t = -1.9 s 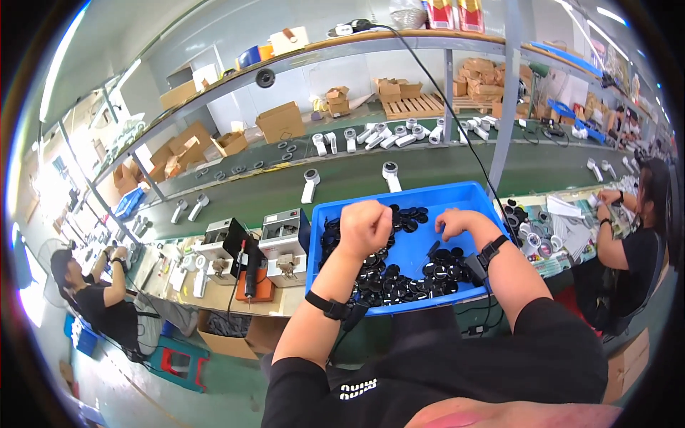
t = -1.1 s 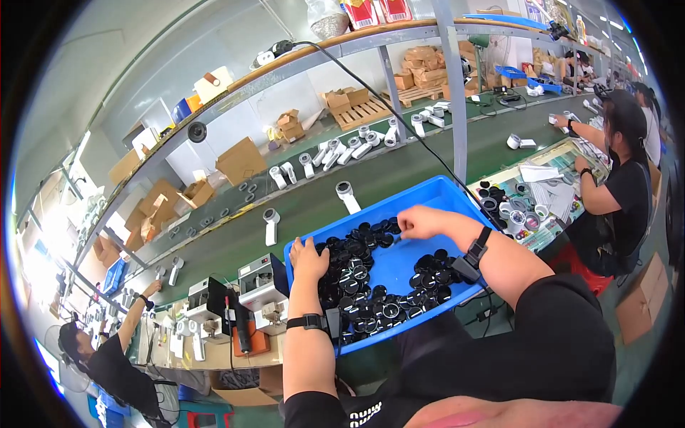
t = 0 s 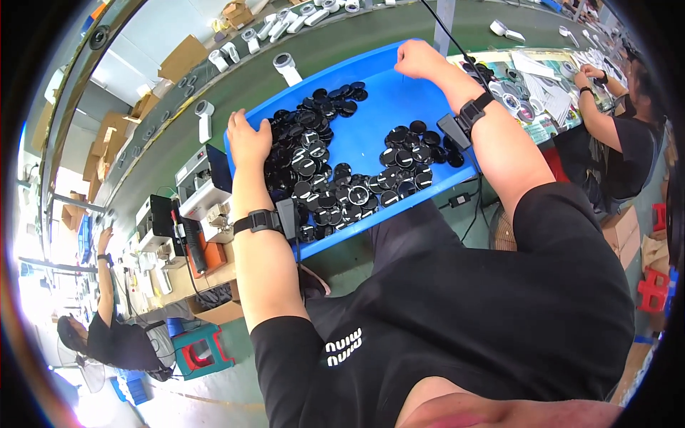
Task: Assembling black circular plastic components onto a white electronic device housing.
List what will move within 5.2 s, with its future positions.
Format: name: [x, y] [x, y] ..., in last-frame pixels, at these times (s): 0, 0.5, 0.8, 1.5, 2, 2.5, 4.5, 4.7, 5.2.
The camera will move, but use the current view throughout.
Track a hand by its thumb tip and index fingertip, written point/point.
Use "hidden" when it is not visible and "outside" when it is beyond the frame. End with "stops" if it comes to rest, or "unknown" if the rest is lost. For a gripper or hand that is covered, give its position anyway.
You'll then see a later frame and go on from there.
small black-handled screwdriver: [402, 61] [410, 54] [414, 56] [412, 60] [413, 63] [405, 64] [373, 114] stops
right hand: [401, 64]/[404, 65] [410, 55]/[416, 61] [412, 51]/[417, 61] [410, 55]/[416, 63] [415, 60]/[417, 65] [404, 61]/[405, 65] [374, 125]/[376, 125] stops

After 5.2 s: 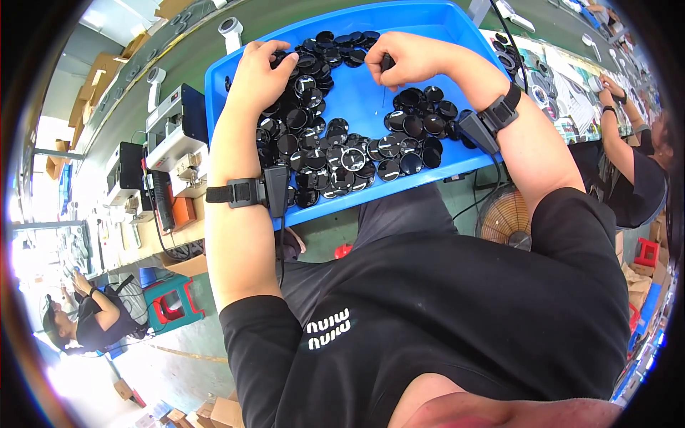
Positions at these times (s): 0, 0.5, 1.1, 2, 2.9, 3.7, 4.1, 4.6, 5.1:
small black-handled screwdriver: [385, 68] [389, 65] [387, 68] [407, 26] hidden [407, 38] [402, 35] stops
right hand: [389, 81]/[387, 82] [388, 77]/[387, 80] [387, 80]/[388, 82] [406, 36]/[406, 35] [403, 29]/[401, 32] [401, 32]/[401, 41] [399, 27]/[398, 37] [397, 33]/[398, 42] [397, 34]/[397, 43]

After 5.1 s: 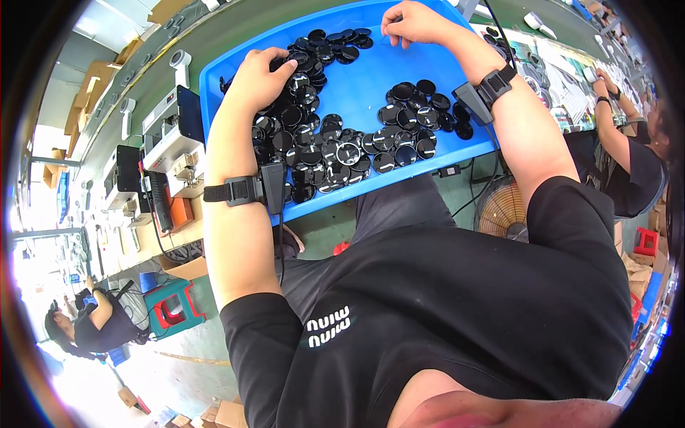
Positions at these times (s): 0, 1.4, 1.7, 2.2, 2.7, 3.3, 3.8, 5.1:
small black-handled screwdriver: [389, 31] [387, 25] [388, 23] [387, 25] [391, 24] [424, 14] hidden [440, 37]
white handheld fan housing: [493, 10] [493, 10] [493, 10] [493, 10] [493, 10] [493, 10] outside outside
left hand: [294, 63]/[285, 52] [293, 62]/[284, 51] [294, 62]/[284, 51] [294, 62]/[285, 52] [297, 61]/[289, 51] [291, 61]/[282, 47] [296, 38]/[298, 39] [286, 39]/[274, 3]
right hand: [388, 30]/[389, 39] [390, 25]/[385, 28] [393, 26]/[386, 27] [391, 26]/[386, 28] [392, 29]/[386, 25] [419, 21]/[414, 19] outside [314, 66]/[320, 50]

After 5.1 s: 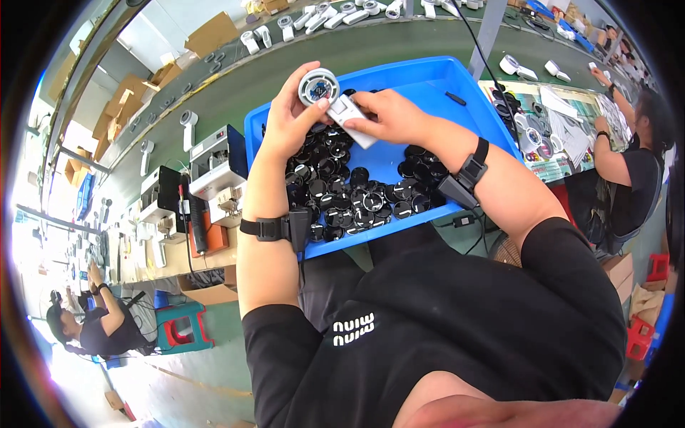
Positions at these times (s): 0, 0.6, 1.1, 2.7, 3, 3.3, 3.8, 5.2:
white handheld fan housing: [335, 105] [283, 99] [302, 103] [333, 92] [332, 91] [330, 88] [334, 93] [331, 97]
black round plastic cap: hidden hidden [348, 100] [347, 104] [348, 99] [349, 96] [363, 104] [314, 71]
left hand: [328, 101]/[317, 66] [262, 82]/[256, 67] [260, 87]/[272, 56] [351, 119]/[323, 63] [343, 113]/[318, 63] [341, 104]/[296, 64] [367, 117]/[318, 73] [303, 81]/[302, 58]
right hand: [349, 125]/[353, 111] [349, 145]/[334, 137] [355, 99]/[349, 97] [363, 103]/[350, 99] [368, 105]/[356, 92] [365, 104]/[363, 87] [369, 104]/[371, 90] [347, 118]/[346, 97]

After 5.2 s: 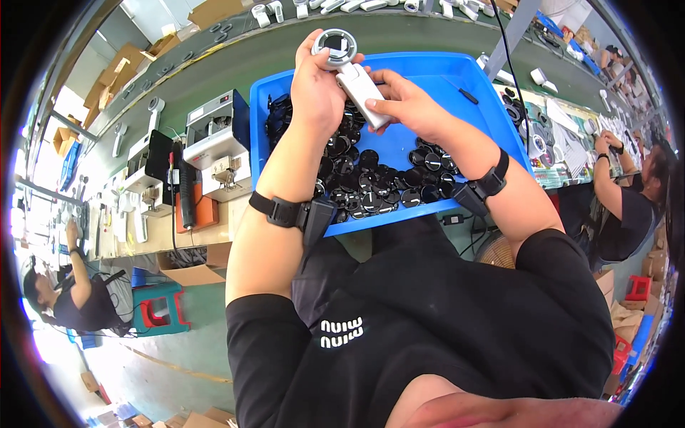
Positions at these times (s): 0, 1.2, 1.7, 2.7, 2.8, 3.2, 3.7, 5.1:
white handheld fan housing: [350, 75] [302, 39] stops
white handheld fan housing: [501, 75] hidden [320, 28] [356, 75] [350, 79] [354, 79] [364, 82] [372, 74]
black round plastic cap: hidden hidden hidden hidden hidden [386, 87] [424, 57] [387, 57]
left hand: [325, 53]/[325, 32] [388, 75]/[388, 73] [365, 75]/[336, 29] [328, 66]/[320, 34] [316, 63]/[312, 35] [319, 59]/[312, 30] [319, 66]/[317, 39] [309, 53]/[320, 41]
right hand: [365, 99]/[362, 79] [503, 62]/[503, 61] [359, 47]/[370, 28] [378, 56]/[371, 72] [385, 79]/[385, 79] [388, 92]/[390, 89] [434, 54]/[433, 52] [398, 59]/[392, 60]

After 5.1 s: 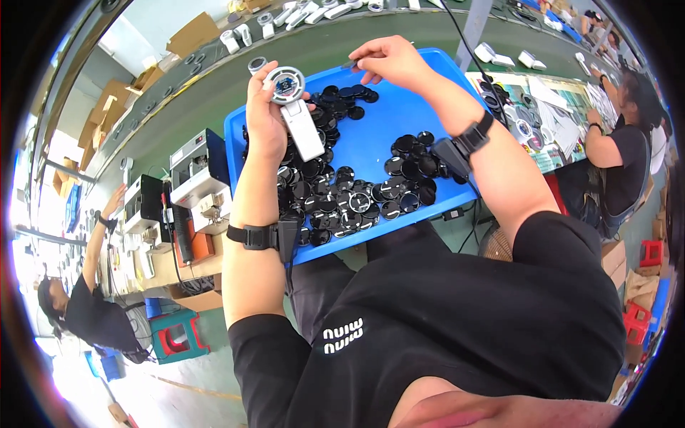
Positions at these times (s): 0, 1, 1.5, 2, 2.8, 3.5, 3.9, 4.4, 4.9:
white handheld fan housing: [295, 111] [302, 95] [301, 90] [304, 90] [308, 87] [307, 99] [302, 99] [299, 104] [304, 110]
black round plastic cap: [351, 64] [316, 93] [319, 93] [325, 103] [325, 106] [327, 123] [323, 123] [326, 125] [330, 132]
left hand: [267, 80]/[279, 63] [309, 114]/[284, 48] [324, 118]/[290, 51] [327, 119]/[294, 58] [332, 107]/[290, 57] [344, 129]/[298, 74] [340, 131]/[291, 74] [329, 126]/[269, 83] [337, 133]/[276, 90]
right hand: [362, 64]/[357, 66] [335, 93]/[326, 90] [332, 100]/[327, 98] [339, 104]/[335, 103] [344, 102]/[344, 98] [345, 126]/[345, 116] [341, 124]/[344, 108] [341, 122]/[344, 109] [345, 123]/[348, 115]

